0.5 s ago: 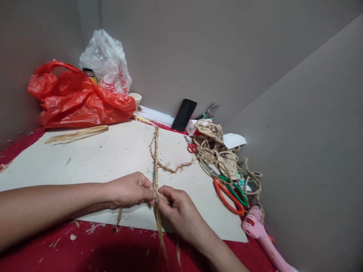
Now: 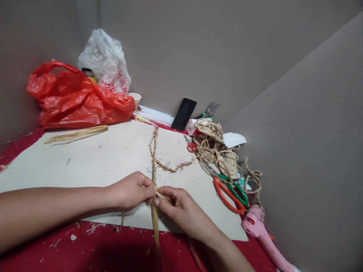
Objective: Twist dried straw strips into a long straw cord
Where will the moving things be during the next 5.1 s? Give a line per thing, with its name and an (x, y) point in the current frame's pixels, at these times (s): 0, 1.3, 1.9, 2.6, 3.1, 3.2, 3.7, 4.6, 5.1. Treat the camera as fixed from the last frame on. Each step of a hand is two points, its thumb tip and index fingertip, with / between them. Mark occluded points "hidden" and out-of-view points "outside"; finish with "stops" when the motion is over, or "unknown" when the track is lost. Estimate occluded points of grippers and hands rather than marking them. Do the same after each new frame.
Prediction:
left hand: (154, 195)/(151, 203) (162, 201)/(157, 211) (152, 196)/(147, 207) (150, 224)/(149, 230) (155, 197)/(157, 211) (153, 197)/(156, 210) (157, 197)/(151, 208) (161, 204)/(152, 209) (163, 205)/(152, 211)
right hand: (154, 197)/(157, 208) (157, 193)/(154, 205) (156, 193)/(159, 211) (159, 196)/(159, 209) (157, 198)/(159, 211) (157, 198)/(158, 211) (157, 203)/(160, 216) (148, 231)/(150, 249) (154, 197)/(154, 216)

